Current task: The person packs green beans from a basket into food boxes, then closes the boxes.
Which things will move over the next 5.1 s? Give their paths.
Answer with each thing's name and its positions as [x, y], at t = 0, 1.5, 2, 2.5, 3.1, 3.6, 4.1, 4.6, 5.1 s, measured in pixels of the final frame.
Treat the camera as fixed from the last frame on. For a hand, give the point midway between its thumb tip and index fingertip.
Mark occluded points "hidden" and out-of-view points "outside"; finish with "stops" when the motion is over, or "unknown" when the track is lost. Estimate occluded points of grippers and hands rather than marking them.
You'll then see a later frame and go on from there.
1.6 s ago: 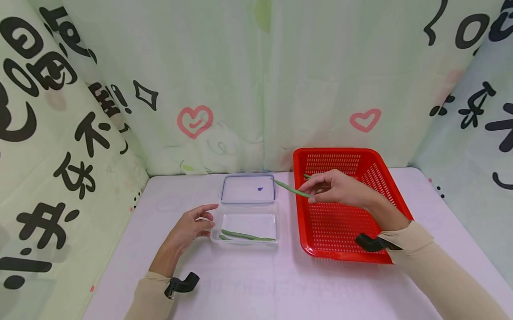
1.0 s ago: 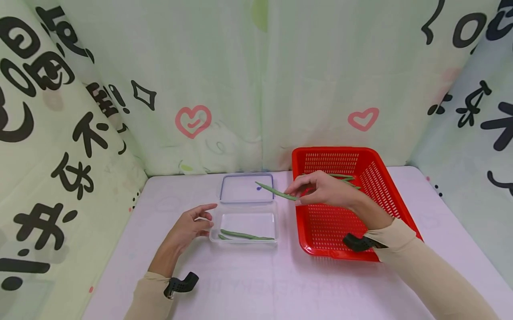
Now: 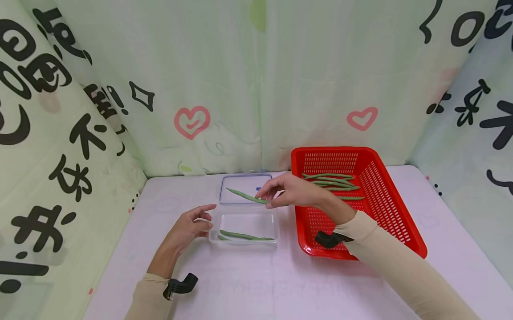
green bean: [256, 200] [245, 231] stops
right hand: [269, 202] [271, 194] [297, 188] [318, 185] [332, 183] [333, 192] [336, 195] stops

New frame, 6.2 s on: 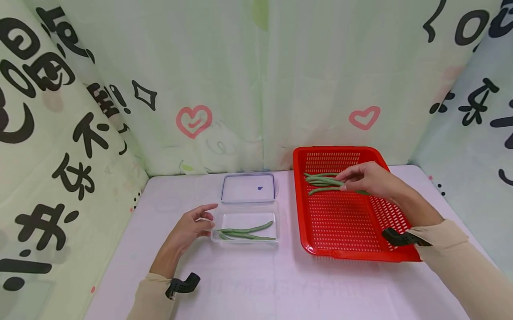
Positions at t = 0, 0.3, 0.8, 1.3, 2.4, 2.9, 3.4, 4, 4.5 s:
green bean: [340, 183] [334, 182] [320, 184] [306, 188] [278, 192] [265, 196] [255, 200] [247, 227] [247, 227]
right hand: [343, 184] [339, 183] [325, 187] [312, 190] [286, 193] [273, 197] [262, 200] [259, 195] [280, 191]

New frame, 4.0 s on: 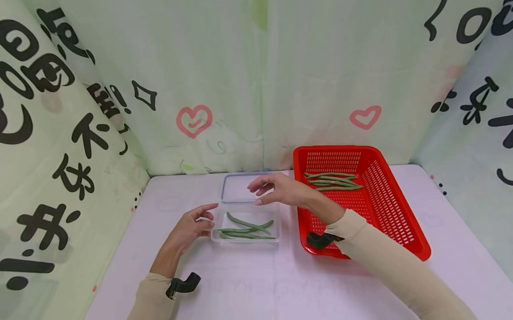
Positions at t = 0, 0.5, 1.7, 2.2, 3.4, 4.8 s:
green bean: [335, 188] [335, 188] [335, 188] [335, 188] [339, 197] [340, 190]
right hand: [259, 195] [280, 191] [316, 183] [329, 180] [341, 188] [347, 190]

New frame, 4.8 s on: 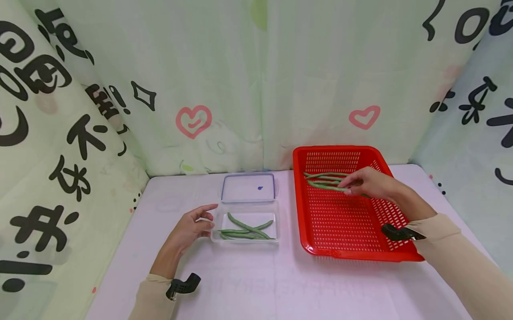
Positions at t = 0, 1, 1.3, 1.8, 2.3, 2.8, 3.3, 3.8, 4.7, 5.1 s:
green bean: [340, 189] [326, 183] [315, 185] [296, 187] [282, 188] [270, 190] [260, 191] [252, 196] [250, 218] [250, 218]
right hand: [347, 190] [334, 184] [323, 187] [304, 189] [292, 190] [282, 192] [272, 193] [265, 197] [267, 188] [286, 182]

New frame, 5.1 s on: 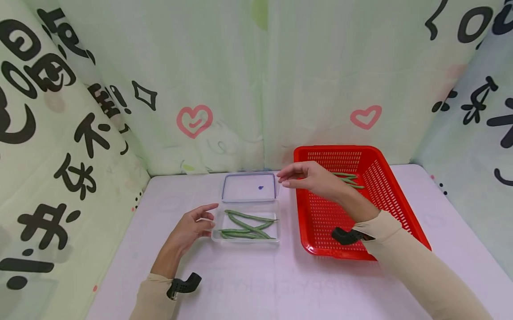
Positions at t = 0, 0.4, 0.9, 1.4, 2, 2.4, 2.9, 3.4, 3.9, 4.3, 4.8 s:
green bean: [338, 183] [338, 183] [338, 183] [338, 183] [338, 183] [338, 184] [337, 194] [335, 191] [336, 185] stops
right hand: [287, 181] [304, 180] [321, 174] [327, 174] [333, 177] [338, 181] [342, 191] [339, 192] [341, 187] stops

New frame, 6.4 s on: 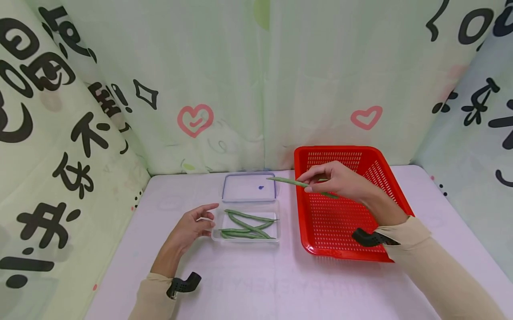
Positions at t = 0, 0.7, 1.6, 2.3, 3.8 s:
green bean: [302, 184] [279, 188] [262, 194] [253, 198] [250, 220]
right hand: [309, 186] [287, 190] [270, 194] [262, 198] [297, 181]

